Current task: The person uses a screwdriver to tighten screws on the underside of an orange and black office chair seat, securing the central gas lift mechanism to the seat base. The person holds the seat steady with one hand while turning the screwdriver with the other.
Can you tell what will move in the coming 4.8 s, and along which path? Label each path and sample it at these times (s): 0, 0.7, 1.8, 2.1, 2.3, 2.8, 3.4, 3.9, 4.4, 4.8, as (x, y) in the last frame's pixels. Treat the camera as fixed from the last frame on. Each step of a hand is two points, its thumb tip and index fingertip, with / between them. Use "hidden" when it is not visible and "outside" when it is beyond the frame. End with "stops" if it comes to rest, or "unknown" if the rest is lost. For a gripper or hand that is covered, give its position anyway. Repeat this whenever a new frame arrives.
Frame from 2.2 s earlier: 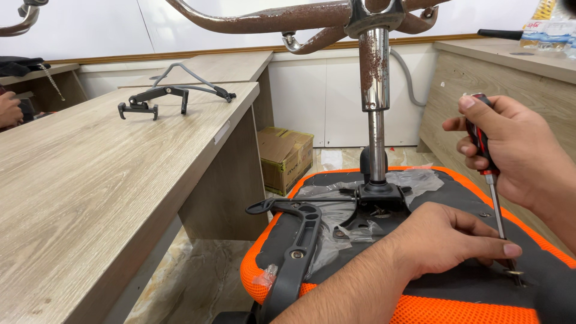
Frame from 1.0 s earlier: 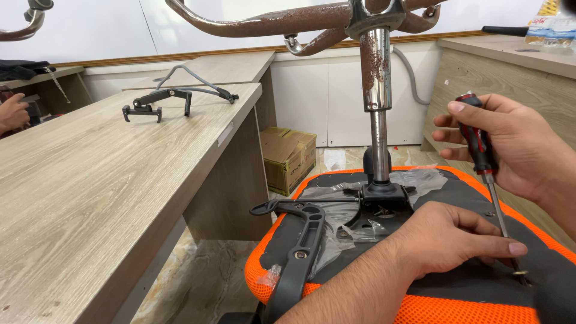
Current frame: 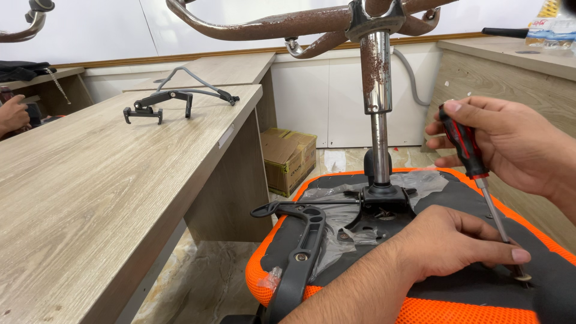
red and black screwdriver: (477, 174) (494, 176) (508, 176) (523, 177) (515, 175) (518, 175) (518, 175) (523, 177) (509, 176) (516, 176)
metal bolt with washer: (523, 277) (536, 282) (540, 286) (541, 285) (541, 285) (540, 285) (539, 286) (542, 287) (541, 285) (537, 273)
left hand: (520, 259)/(506, 257) (538, 270)/(522, 261) (535, 264)/(526, 255) (535, 265)/(529, 257) (538, 265)/(530, 258) (539, 270)/(533, 260) (534, 264)/(527, 261) (544, 268)/(534, 262) (542, 286)/(527, 269) (548, 304)/(527, 289)
right hand: (455, 105)/(441, 117) (473, 102)/(457, 115) (507, 92)/(470, 111) (499, 91)/(483, 104) (506, 84)/(464, 103) (526, 76)/(473, 98) (522, 75)/(467, 100) (510, 82)/(473, 107) (494, 95)/(465, 111) (508, 94)/(478, 111)

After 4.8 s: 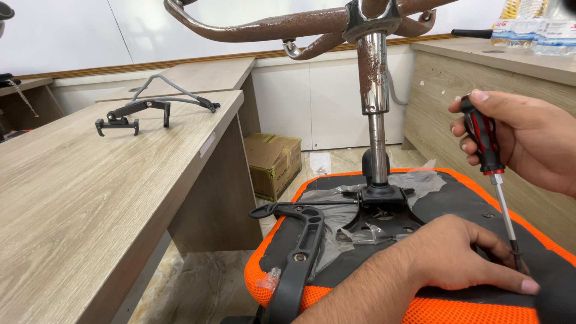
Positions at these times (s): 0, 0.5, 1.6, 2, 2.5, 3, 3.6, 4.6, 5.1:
red and black screwdriver: (493, 171) (495, 171) (496, 169) (495, 168) (511, 169) (497, 170) (507, 165) (502, 169) (485, 172)
metal bolt with washer: (519, 264) (524, 277) (526, 277) (524, 278) (522, 253) (523, 277) (520, 258) (526, 265) (518, 263)
left hand: (532, 294)/(511, 280) (538, 272)/(507, 263) (537, 268)/(517, 262) (537, 272)/(517, 262) (531, 272)/(522, 257) (535, 271)/(526, 259) (526, 283)/(520, 261) (521, 283)/(514, 255) (525, 284)/(511, 262)
right hand: (482, 93)/(455, 110) (479, 98)/(461, 112) (488, 85)/(450, 107) (489, 84)/(452, 107) (492, 84)/(481, 101) (490, 90)/(458, 104) (494, 93)/(478, 102) (487, 99)/(453, 112) (471, 102)/(446, 111)

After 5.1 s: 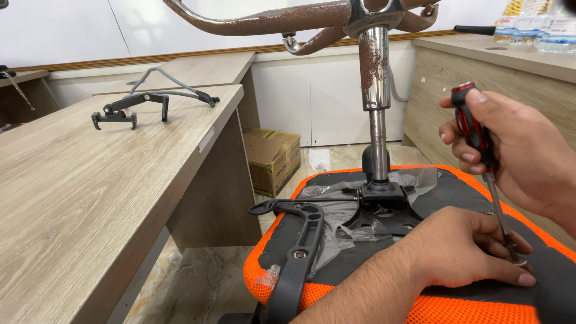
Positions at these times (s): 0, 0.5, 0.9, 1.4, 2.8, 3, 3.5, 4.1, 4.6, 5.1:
red and black screwdriver: (487, 169) (500, 171) (508, 156) (485, 153) (454, 204) (453, 209) (450, 214) (452, 215) (430, 200) (427, 204)
metal bolt with washer: (517, 261) (527, 263) (522, 257) (418, 204) (397, 196) (394, 199) (387, 207) (380, 217) stops
left hand: (524, 282)/(510, 260) (524, 283)/(516, 255) (522, 271)/(517, 250) (429, 212)/(425, 201) (405, 198)/(397, 183) (401, 203)/(395, 191) (379, 197)/(351, 181) (362, 215)/(354, 207) (362, 216)/(355, 209) (363, 220)/(357, 214)
right hand: (474, 98)/(448, 108) (471, 103)/(458, 112) (496, 84)/(474, 98) (547, 113)/(510, 124) (409, 184)/(417, 189) (407, 189)/(413, 197) (402, 196)/(413, 202) (398, 209)/(416, 199) (405, 216)/(414, 195) (412, 225)/(418, 192)

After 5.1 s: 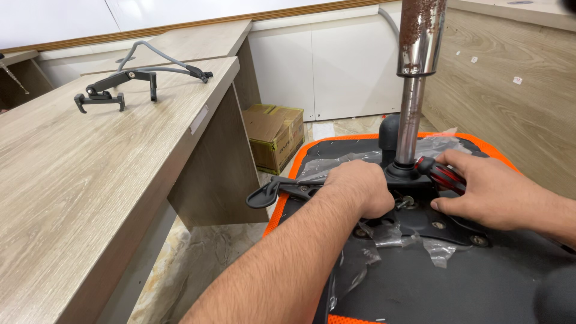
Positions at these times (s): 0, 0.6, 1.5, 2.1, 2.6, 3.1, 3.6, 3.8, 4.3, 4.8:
red and black screwdriver: (450, 182) (523, 113) (490, 145) (493, 147) (484, 156) stops
left hand: (378, 201)/(370, 194) (380, 201)/(366, 194) (407, 206)/(407, 200) (399, 175)/(405, 161) (409, 214)/(413, 207) (415, 210)/(400, 208) (412, 210)/(400, 209) (413, 204)/(402, 206) (406, 201)/(410, 199) (408, 199)/(411, 201)
right hand: (432, 205)/(439, 169) (522, 57)/(505, 80) (545, 114)/(510, 130) (528, 115)/(507, 131) (483, 121)/(483, 135) (481, 120)/(477, 135) stops

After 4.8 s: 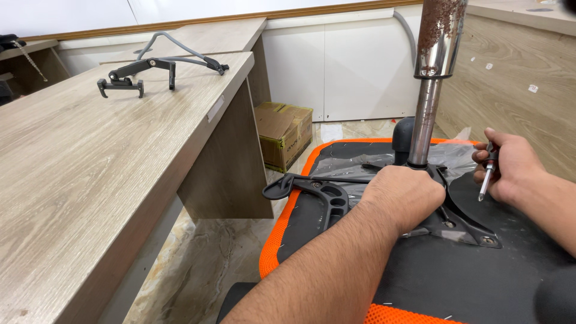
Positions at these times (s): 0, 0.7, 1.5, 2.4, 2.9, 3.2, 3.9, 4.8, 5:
red and black screwdriver: (490, 167) (503, 166) (485, 172) (483, 174) (512, 129) (500, 130) (499, 129) (492, 127) (494, 126)
left hand: (416, 202)/(420, 204) (424, 179)/(435, 158) (437, 155)/(439, 123) (425, 161)/(414, 157) (417, 167)/(406, 164) (422, 173)/(413, 168) (420, 172)/(413, 170) (416, 167)/(407, 168) (424, 171)/(413, 171)
right hand: (490, 131)/(485, 144) (467, 124)/(465, 139) (439, 133)/(453, 147) (434, 147)/(445, 156) (542, 91)/(528, 106) (542, 87)/(526, 98) (545, 87)/(528, 101) (531, 77)/(533, 93) (556, 75)/(527, 97)

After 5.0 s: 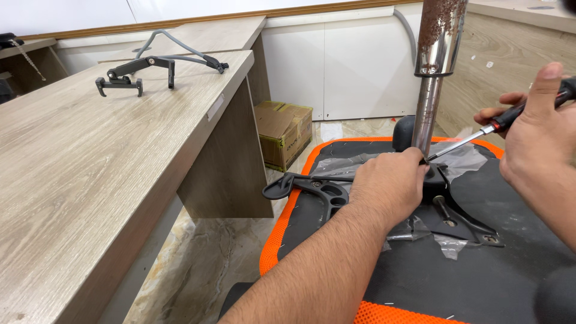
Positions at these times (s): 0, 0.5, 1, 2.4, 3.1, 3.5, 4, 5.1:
red and black screwdriver: (495, 125) (487, 122) (477, 122) (454, 134) (468, 135) (525, 104) (440, 145) (514, 128)
small black screw: (423, 162) (418, 166) (405, 162) (382, 162) (398, 164) (402, 162) (407, 159) (473, 110)
left hand: (424, 171)/(413, 170) (417, 175)/(403, 174) (409, 168)/(396, 173) (382, 171)/(369, 176) (402, 171)/(389, 173) (417, 164)/(403, 170) (409, 163)/(400, 169) (435, 185)/(403, 159)
right hand: (558, 73)/(528, 96) (554, 73)/(535, 79) (522, 79)/(535, 69) (491, 97)/(492, 98) (481, 101)/(476, 115) (488, 86)/(491, 101) (409, 162)/(417, 161) (488, 111)/(488, 110)

